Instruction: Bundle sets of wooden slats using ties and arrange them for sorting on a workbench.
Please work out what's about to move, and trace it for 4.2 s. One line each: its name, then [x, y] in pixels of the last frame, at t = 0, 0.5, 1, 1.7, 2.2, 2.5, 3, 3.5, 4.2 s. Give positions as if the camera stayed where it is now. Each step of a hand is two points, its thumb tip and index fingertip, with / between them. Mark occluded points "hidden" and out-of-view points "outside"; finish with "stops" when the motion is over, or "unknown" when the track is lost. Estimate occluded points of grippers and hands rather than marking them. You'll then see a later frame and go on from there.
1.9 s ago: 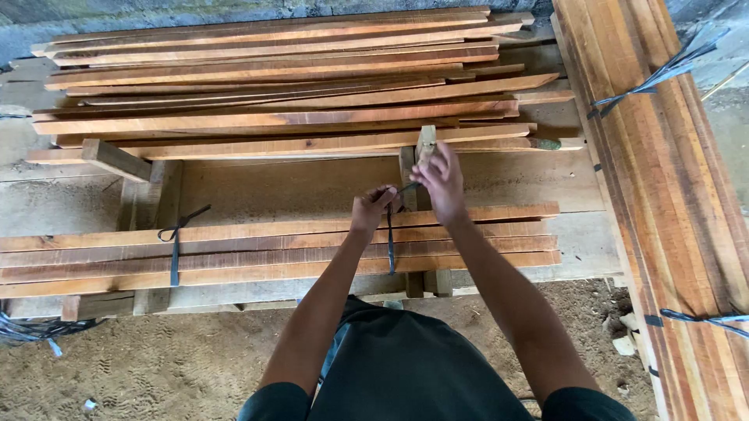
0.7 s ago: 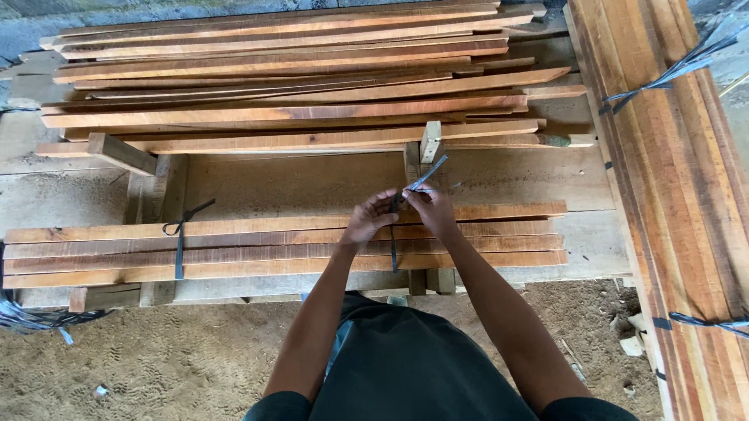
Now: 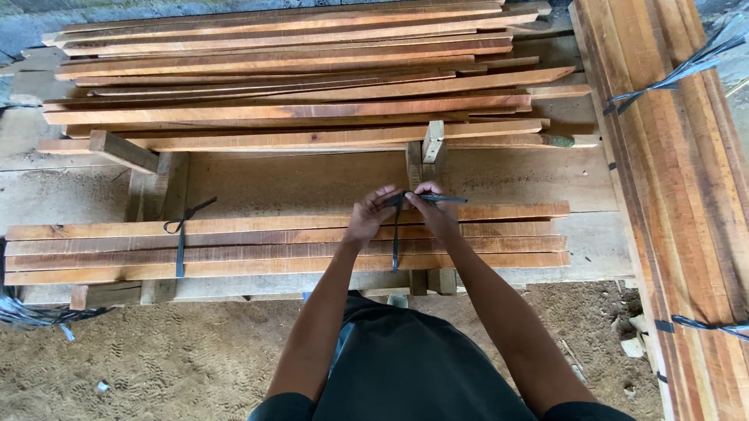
left hand: [396, 210]/[394, 186] [389, 194]/[391, 186] [377, 194]/[375, 181] [381, 192]/[383, 187] [400, 167]/[397, 178] [396, 174]/[396, 181] [393, 186]/[379, 204] [386, 190]/[372, 215] [384, 175]/[384, 184]
right hand: [406, 195]/[413, 196] [402, 188]/[403, 190] [406, 190]/[407, 191] [396, 197]/[396, 192] [398, 190]/[404, 186] [394, 184]/[401, 191] [396, 187]/[400, 191] [385, 182]/[393, 193] [393, 184]/[401, 192]

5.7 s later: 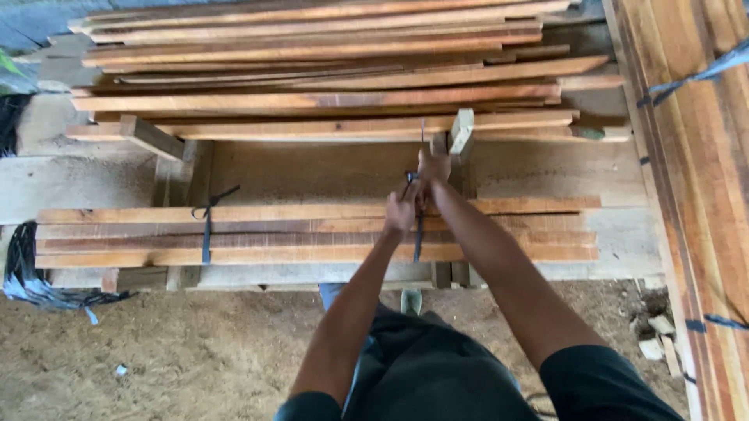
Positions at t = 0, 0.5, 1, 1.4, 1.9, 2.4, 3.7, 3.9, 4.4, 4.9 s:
black plastic tie strap: [419, 213] [415, 208] [411, 227] [409, 225] [409, 225] [411, 226] [408, 225] [407, 225] [404, 217] [406, 223]
left hand: [419, 182]/[424, 204] [411, 199]/[418, 210] [405, 223]/[415, 232] [406, 214]/[409, 234] [401, 214]/[406, 231] [401, 217]/[409, 235] [401, 217]/[405, 232] [400, 217]/[404, 232] [399, 193]/[402, 215] [398, 209]/[401, 228]
right hand: [423, 151]/[428, 165] [416, 149]/[421, 165] [392, 175]/[401, 188] [394, 176]/[400, 188] [405, 165]/[409, 180] [386, 176]/[395, 188] [386, 170]/[395, 181] [381, 175]/[389, 188] [397, 158]/[402, 172] [393, 163]/[401, 178]

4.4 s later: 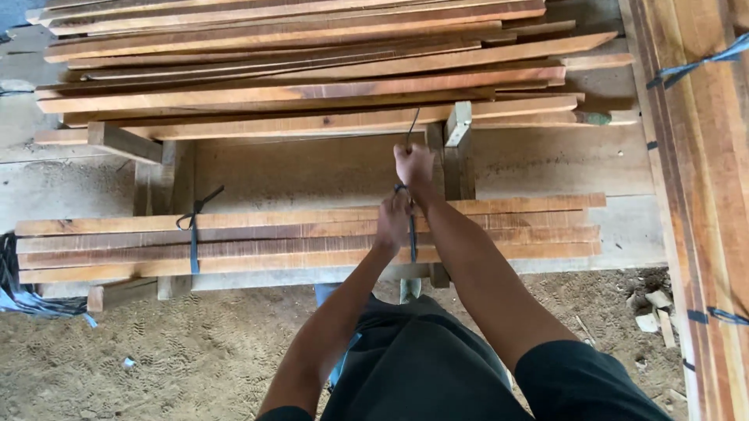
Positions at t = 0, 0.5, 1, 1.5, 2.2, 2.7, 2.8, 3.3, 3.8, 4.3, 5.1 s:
black plastic tie strap: [411, 213] [414, 220] [413, 212] [412, 220] [411, 210] [410, 211] [411, 217] [410, 231] [409, 234] [409, 234] [414, 229]
left hand: [406, 191]/[409, 214] [406, 209]/[409, 229] [404, 198]/[411, 213] [411, 193]/[411, 213] [399, 199]/[402, 215] [400, 202]/[398, 219] [403, 199]/[397, 223] [398, 189]/[399, 203] [391, 209]/[392, 201] [406, 197]/[399, 213] [415, 219]/[408, 219]
right hand: [401, 147]/[407, 163] [398, 155]/[406, 170] [391, 152]/[399, 166] [397, 149]/[404, 164] [387, 153]/[397, 167] [403, 148]/[410, 164] [415, 143]/[418, 163] [423, 214]/[432, 232] [421, 236]/[407, 226] [422, 242]/[419, 238] [435, 203]/[429, 207]

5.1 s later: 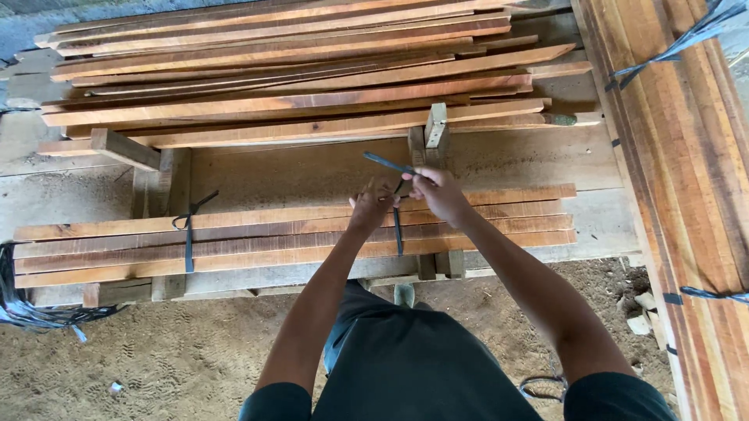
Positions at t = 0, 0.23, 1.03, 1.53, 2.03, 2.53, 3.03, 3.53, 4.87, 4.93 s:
left hand: [397, 199]/[391, 201] [400, 197]/[397, 192] [395, 195]/[388, 197] [390, 196]/[375, 196] [393, 201]/[372, 192] [389, 201]/[374, 202] [390, 204]/[381, 204] [398, 207]/[390, 203] [403, 213]/[391, 210] [398, 210]/[393, 207]
right hand: [413, 178]/[408, 185] [388, 166]/[384, 177] [397, 199]/[390, 192] [390, 201]/[393, 186] [393, 201]/[389, 187] [391, 199]/[396, 199] [396, 197]/[400, 202] [399, 194]/[397, 196] [397, 184]/[400, 183] [393, 183]/[398, 186]

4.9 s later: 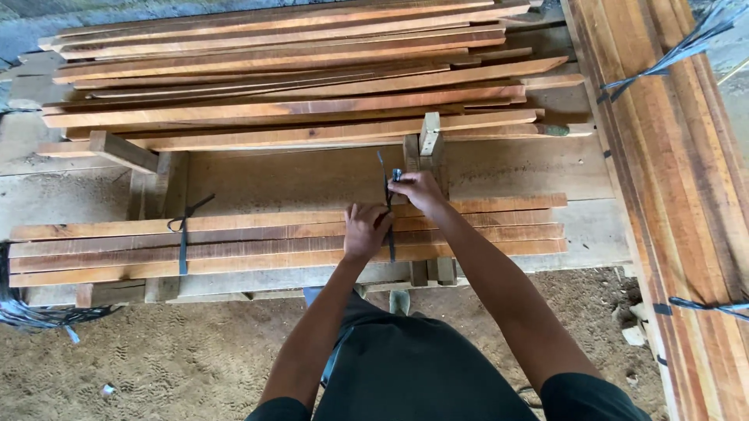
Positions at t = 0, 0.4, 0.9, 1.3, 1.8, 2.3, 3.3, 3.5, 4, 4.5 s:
bundle of short wooden slats: [288, 242] [288, 242] [288, 242] [288, 242] [288, 242] [288, 242] [288, 242] [288, 242] [288, 242] [282, 228]
black plastic tie strap: [390, 207] [389, 208] [388, 209] [389, 208] [375, 212] [375, 212] [375, 212] [375, 212] [375, 212] hidden
left hand: [393, 214]/[388, 212] [390, 207]/[383, 220] [387, 212]/[382, 223] [388, 211]/[383, 223] [330, 209]/[327, 213] [329, 221]/[321, 208] [223, 267]/[225, 221] [219, 256]/[229, 219] [214, 253]/[226, 213] [195, 257]/[222, 211]
right hand: [389, 187]/[394, 190] [386, 171]/[386, 184] [389, 180]/[391, 184] [387, 163]/[390, 181] [372, 171]/[384, 171] [370, 183]/[372, 177] [354, 265]/[361, 210] [376, 253]/[366, 206] [380, 243]/[366, 199] [380, 249]/[366, 201]

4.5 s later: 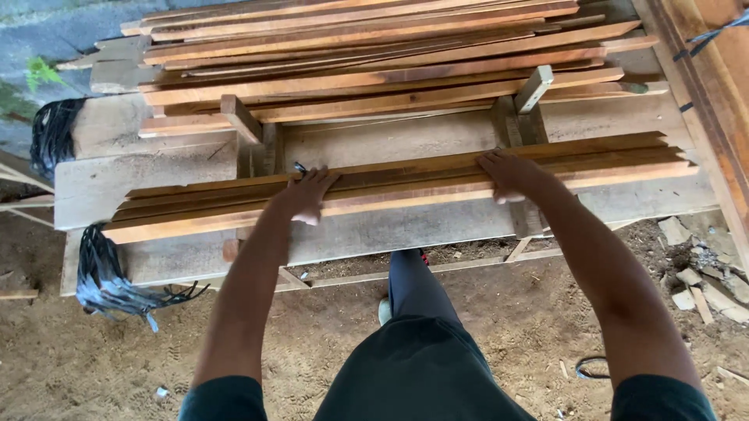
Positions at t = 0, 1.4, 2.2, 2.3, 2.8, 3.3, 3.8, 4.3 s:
bundle of short wooden slats: [400, 185] [404, 157] stops
left hand: [315, 217]/[339, 172] [342, 170]/[316, 152] [328, 184]/[320, 149] stops
right hand: [496, 201]/[476, 157] [448, 163]/[470, 137] [457, 163]/[460, 126] [459, 161]/[463, 135] stops

